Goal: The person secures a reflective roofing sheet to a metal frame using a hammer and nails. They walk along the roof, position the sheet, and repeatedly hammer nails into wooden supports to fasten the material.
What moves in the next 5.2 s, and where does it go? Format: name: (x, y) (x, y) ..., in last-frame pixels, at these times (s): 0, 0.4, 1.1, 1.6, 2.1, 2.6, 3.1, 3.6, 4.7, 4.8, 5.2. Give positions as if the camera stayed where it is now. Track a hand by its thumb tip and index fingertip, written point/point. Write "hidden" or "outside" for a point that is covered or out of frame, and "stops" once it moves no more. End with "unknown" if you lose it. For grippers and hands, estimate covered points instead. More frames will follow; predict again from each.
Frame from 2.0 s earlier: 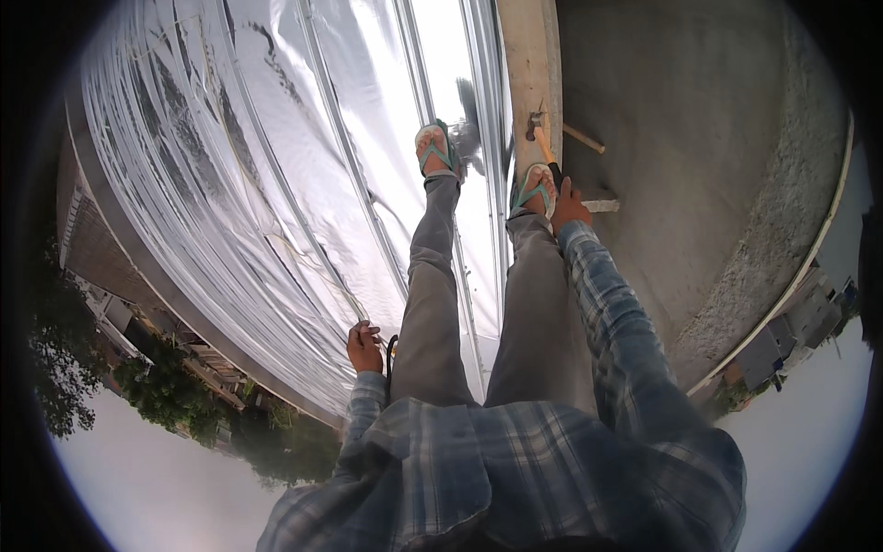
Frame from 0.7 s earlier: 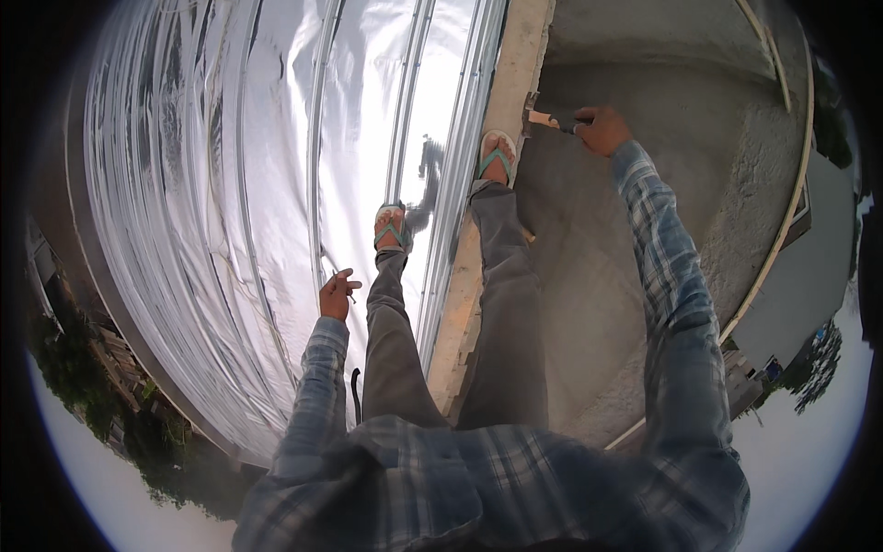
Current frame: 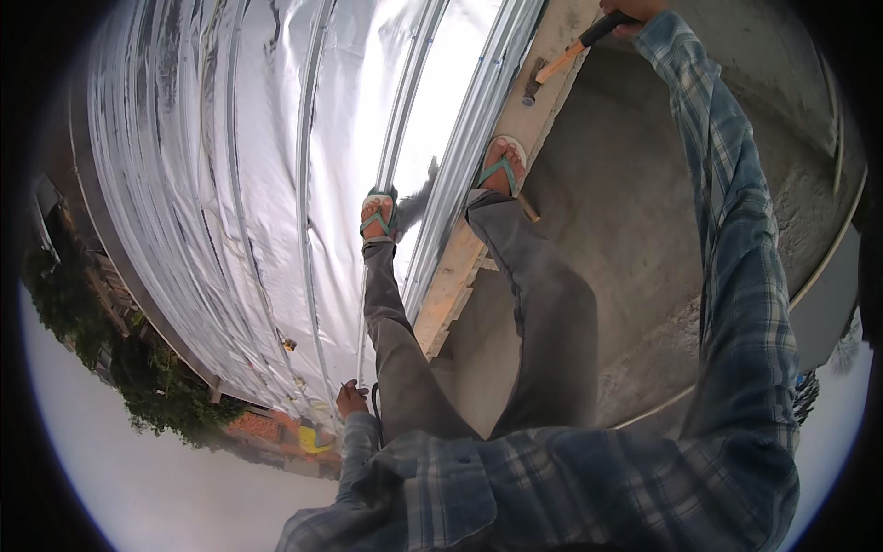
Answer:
claw hammer with orange and black handle: (575, 48) (577, 63) (545, 86) (558, 94) (563, 90) (561, 103) (543, 94) (549, 98) stops
small metal nails: hidden hidden hidden hidden hidden (308, 388) hidden hidden hidden (249, 364) (254, 352)
left hand: (349, 383)/(356, 381) (332, 372)/(338, 370) (310, 380)/(317, 378) (289, 378)/(296, 374) (311, 387)/(316, 384) (299, 380)/(306, 376) (286, 393)/(294, 389) (284, 374)/(292, 371) (247, 365)/(253, 361) (249, 364)/(255, 361) (255, 354)/(262, 352)
right hand: (608, 27)/(606, 29) (611, 45)/(610, 45) (573, 94)/(581, 96) (569, 104)/(577, 104) (584, 110)/(601, 104) (582, 129)/(588, 128) (555, 117)/(568, 110) (556, 120)/(563, 113) (555, 97)/(581, 92) (559, 107)/(582, 101) (570, 120)/(590, 110)

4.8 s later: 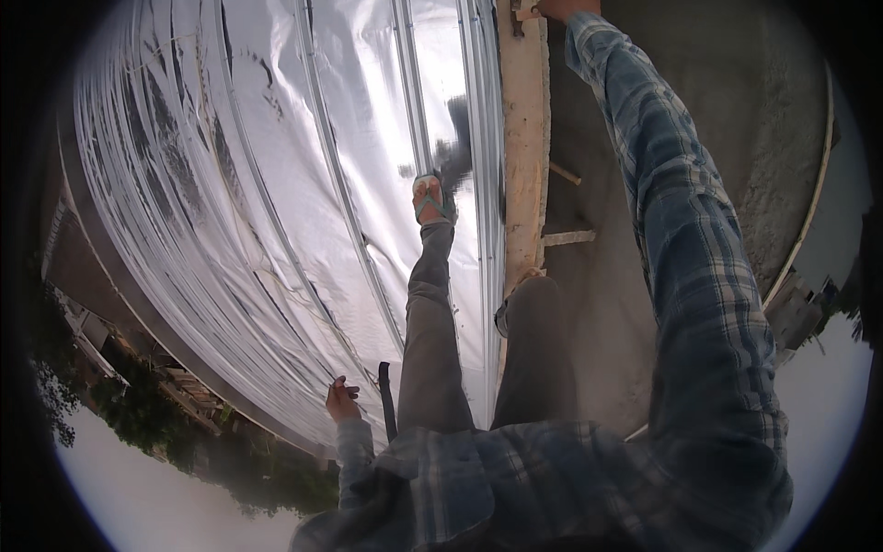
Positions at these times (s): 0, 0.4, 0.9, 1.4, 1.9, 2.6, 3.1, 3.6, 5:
claw hammer with orange and black handle: (533, 10) (529, 9) (524, 8) (563, 159) (546, 230) (559, 236) (555, 232) (552, 231) (567, 262)
long wooden plank: (526, 149) (526, 149) (526, 149) (526, 149) (526, 149) (526, 149) (526, 149) (526, 149) (540, 221)
small metal nails: (338, 384) (340, 368) (345, 363) (350, 359) (378, 254) (455, 230) (458, 230) hidden hidden
left hand: (338, 383)/(345, 380) (342, 369)/(349, 366) (344, 378)/(351, 375) (344, 356)/(352, 354) (386, 254)/(391, 257) (466, 236)/(468, 234) (470, 232)/(474, 239) (500, 196)/(501, 195) (508, 163)/(497, 167)
right hand: (537, 8)/outside (552, 13)/(563, 1) outside (596, 185)/(591, 169) (550, 264)/(557, 246) (549, 254)/(553, 248) (548, 251)/(553, 245) (551, 262)/(557, 246) (569, 310)/(575, 298)

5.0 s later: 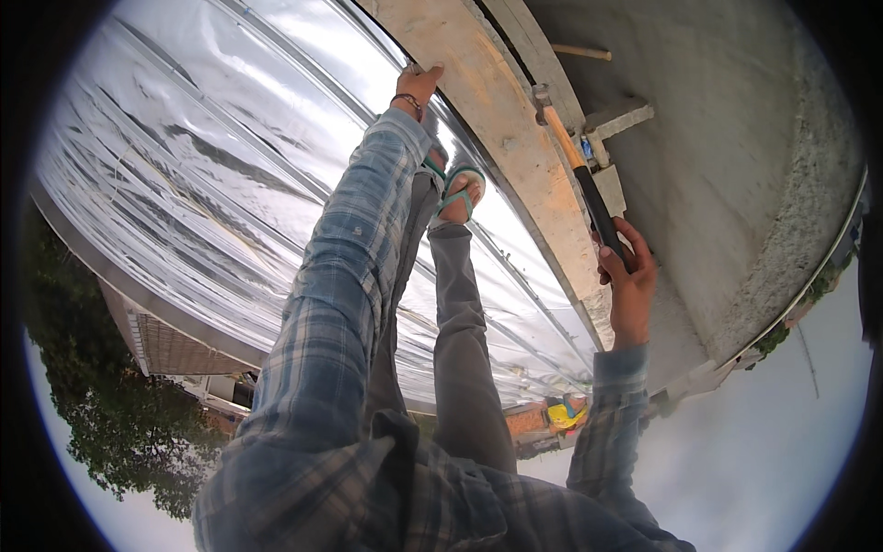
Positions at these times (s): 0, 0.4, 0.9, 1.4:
claw hammer with orange and black handle: (578, 166) (566, 135) (585, 147) (846, 358)
long wooden plank: (504, 117) (499, 102) (492, 98) (533, 28)
left hand: (443, 61)/(436, 74) (455, 64)/(439, 67) (466, 60)/(452, 66) (493, 22)/(486, 38)
right hand: (605, 251)/(615, 223) (592, 211)/(599, 190) (620, 236)/(628, 207) (763, 460)/(789, 375)

